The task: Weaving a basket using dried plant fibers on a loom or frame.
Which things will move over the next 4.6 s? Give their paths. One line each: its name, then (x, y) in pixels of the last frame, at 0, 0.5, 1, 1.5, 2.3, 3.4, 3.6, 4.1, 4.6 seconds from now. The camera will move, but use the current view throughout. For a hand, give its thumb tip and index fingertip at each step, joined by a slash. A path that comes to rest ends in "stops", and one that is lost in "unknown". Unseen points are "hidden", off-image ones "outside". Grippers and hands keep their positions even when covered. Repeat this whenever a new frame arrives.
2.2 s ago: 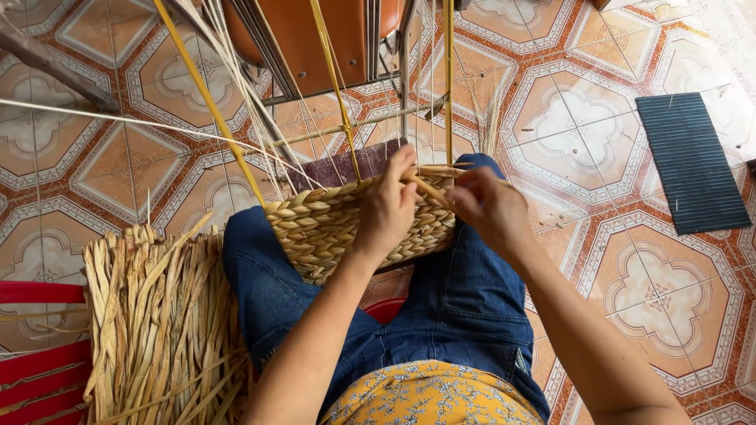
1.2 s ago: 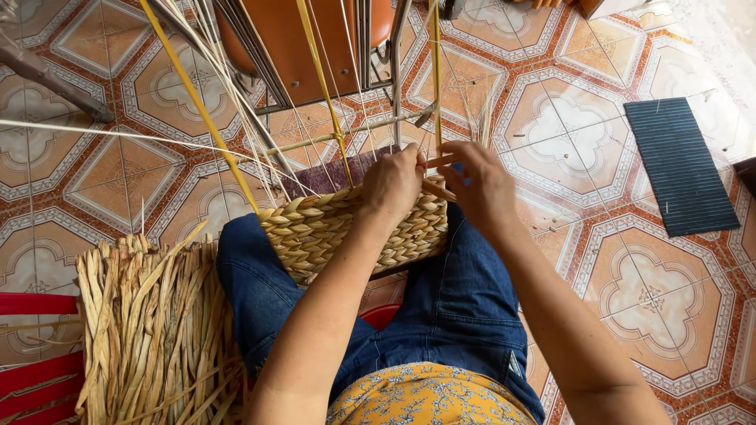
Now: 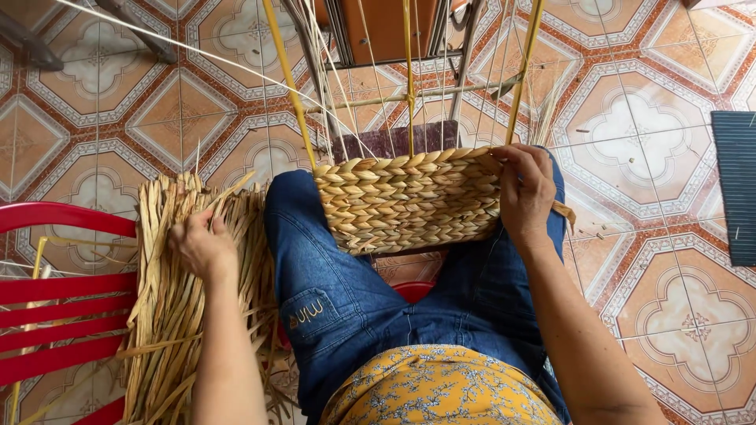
long pale dried fiber strand: (198, 236) (211, 236) (469, 218) (518, 171) (603, 194) (572, 182) (574, 188) (583, 177) (600, 217)
short brownish dried fiber strand: (559, 209) (562, 211) (551, 202) (546, 203) (566, 212) (537, 204) (513, 194) (498, 174) (565, 135)
left hand: (213, 218)/(208, 215) (230, 222)/(227, 221) (450, 224)/(454, 214) (492, 157)/(488, 140) (488, 153)/(482, 152) (489, 147)/(483, 147) (488, 147)/(482, 146) (490, 152)/(494, 142) (500, 163)/(487, 164)
right hand: (509, 159)/(498, 152) (511, 166)/(502, 155) (509, 210)/(499, 204) (640, 175)/(639, 163) (497, 156)/(506, 144) (601, 150)/(642, 118) (502, 199)/(515, 180) (508, 179)/(519, 172) (528, 157)/(528, 147)

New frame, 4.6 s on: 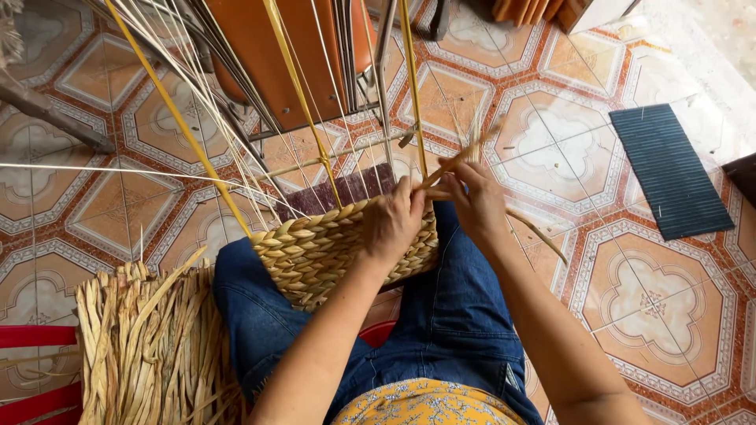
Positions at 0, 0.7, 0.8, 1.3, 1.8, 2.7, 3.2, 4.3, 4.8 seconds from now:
long pale dried fiber strand: (517, 216) (444, 195) (443, 190) (466, 201) (486, 217) (505, 189) hidden (384, 270) (360, 281)
short brownish dried fiber strand: (468, 150) (441, 140) (440, 127) (463, 157) (378, 223) (476, 196) (475, 195) (480, 230) (411, 213)
left hand: (421, 186)/(412, 188) (416, 174)/(414, 182) (410, 170)/(413, 171) (424, 179)/(429, 162) (433, 171)/(433, 170) (406, 172)/(408, 157) (410, 157)/(406, 157) (365, 301)/(375, 309) (404, 187)/(409, 181)
right hand: (442, 176)/(440, 167) (444, 152)/(441, 147) (456, 150)/(455, 142) (494, 142)/(501, 116) (450, 182)/(444, 146) (432, 170)/(446, 154) (431, 181)/(424, 164) (440, 182)/(435, 159) (421, 167)/(419, 164)

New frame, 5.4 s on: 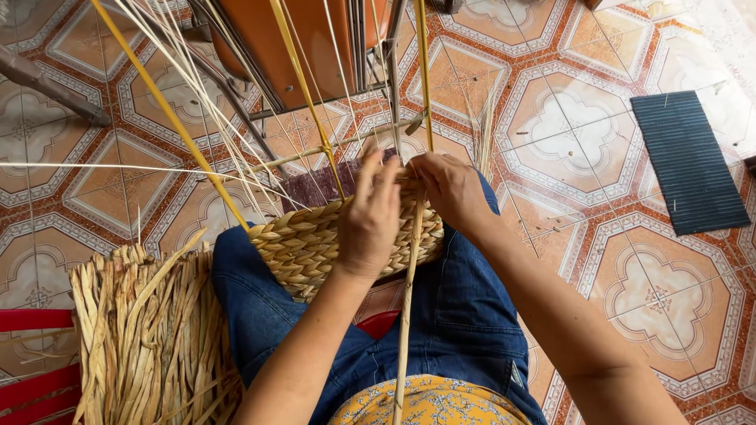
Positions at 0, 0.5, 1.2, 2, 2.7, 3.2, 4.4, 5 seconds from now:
partly woven basket on yellow frame: (340, 240) (342, 237) (348, 239) (349, 237) (355, 232) stops
long pale dried fiber strand: (408, 295) (401, 302) (349, 101) (393, 189) (395, 208) (383, 195) (358, 68) (316, 63)
short brownish dried fiber strand: (363, 194) (309, 179) (300, 191) (295, 197) (282, 244) (278, 245) (282, 221) (274, 224)
left hand: (403, 187)/(401, 171) (408, 203)/(393, 171) (387, 172)/(398, 165) (388, 200)/(376, 195) (402, 232)/(375, 217) (368, 209)/(356, 216) (416, 177)/(408, 179) (383, 187)/(372, 183)
right hand: (418, 169)/(417, 165) (430, 154)/(434, 149) (412, 165)/(411, 160) (402, 170)/(406, 164) (428, 186)/(427, 161) (429, 179)/(424, 170) (435, 177)/(426, 167) (441, 163)/(437, 153)

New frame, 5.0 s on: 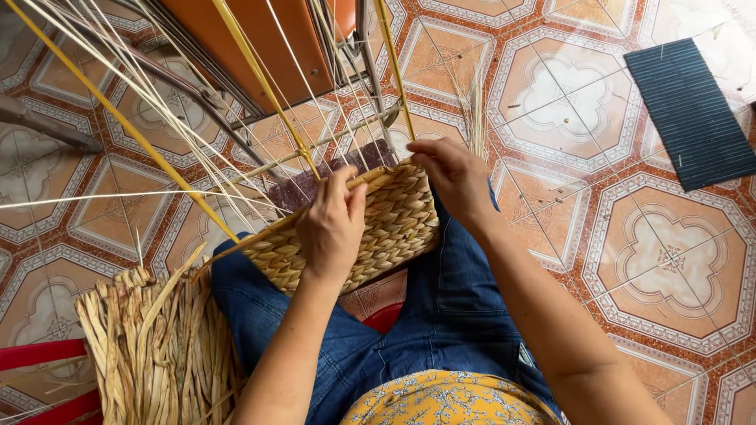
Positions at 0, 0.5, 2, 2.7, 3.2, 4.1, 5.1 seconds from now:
long pale dried fiber strand: (282, 68) (244, 69) (313, 152) (358, 185) (325, 207) (265, 248) (340, 175)
short brownish dried fiber strand: (260, 236) (258, 266) (263, 274) hidden hidden (362, 224) hidden
left hand: (366, 185)/(354, 182) (361, 185)/(348, 189) (363, 173)/(361, 164) (354, 196)/(346, 182) (351, 202)/(341, 191) (330, 204)/(322, 200) (340, 197)/(338, 168)
right hand: (422, 154)/(417, 144) (400, 165)/(404, 144) (379, 168)/(380, 161) (374, 168)/(375, 163) (355, 190)/(355, 176) (353, 176)/(358, 169) (355, 177)/(357, 167)

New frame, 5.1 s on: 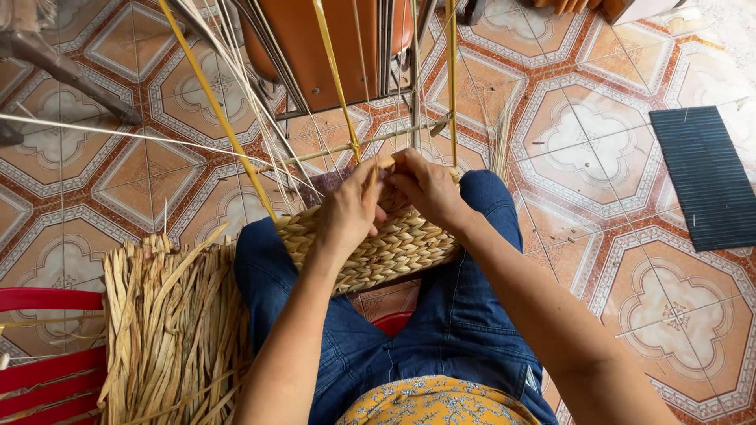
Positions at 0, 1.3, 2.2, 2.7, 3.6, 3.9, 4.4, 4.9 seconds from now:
long pale dried fiber strand: (378, 171) hidden (348, 89) (375, 111) (297, 228) (289, 234) (259, 278) (284, 268)
short brownish dried fiber strand: hidden hidden hidden (369, 240) (365, 234) (373, 217) (334, 172) hidden
left hand: (374, 192)/(376, 165) (357, 216)/(357, 200) (365, 216)/(361, 207) (355, 171)/(350, 159) (307, 252)/(317, 254) (379, 241)/(354, 218) (334, 205)/(326, 197) (347, 204)/(338, 186)
right hand: (392, 176)/(395, 166) (379, 182)/(378, 172) (374, 181)/(378, 167) (371, 182)/(374, 183) (396, 182)/(385, 175) (388, 192)/(378, 178) (354, 188)/(355, 181) (356, 185)/(355, 183)

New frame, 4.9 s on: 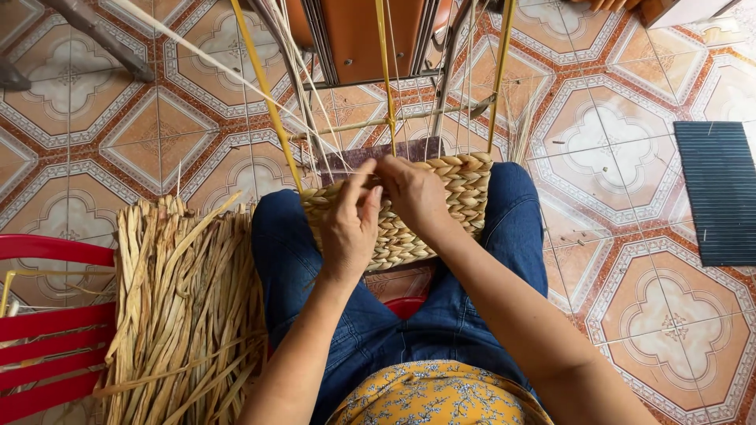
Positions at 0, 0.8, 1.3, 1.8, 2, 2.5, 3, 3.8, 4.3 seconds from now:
long pale dried fiber strand: (306, 246) (341, 237) (349, 228) (355, 218) (355, 218) (355, 218) hidden hidden hidden
curved yellowish dried fiber strand: (200, 228) (200, 228) (198, 229) (305, 238) (328, 254) (358, 249) (279, 265) (283, 229) (255, 240)
left hand: (376, 188)/(369, 169) (298, 188)/(297, 184) (195, 252)/(190, 247) (306, 305)/(308, 302) (349, 311)/(351, 309) (336, 215)/(351, 200) (355, 193)/(362, 180) (381, 179)/(371, 179) (347, 198)/(357, 182)
right hand: (383, 171)/(382, 169) (384, 161)/(394, 154) (413, 171)/(405, 161) (328, 268)/(314, 250) (328, 279)/(316, 269) (353, 262)/(339, 259) (385, 171)/(383, 153) (395, 196)/(398, 189) (382, 167)/(384, 158)

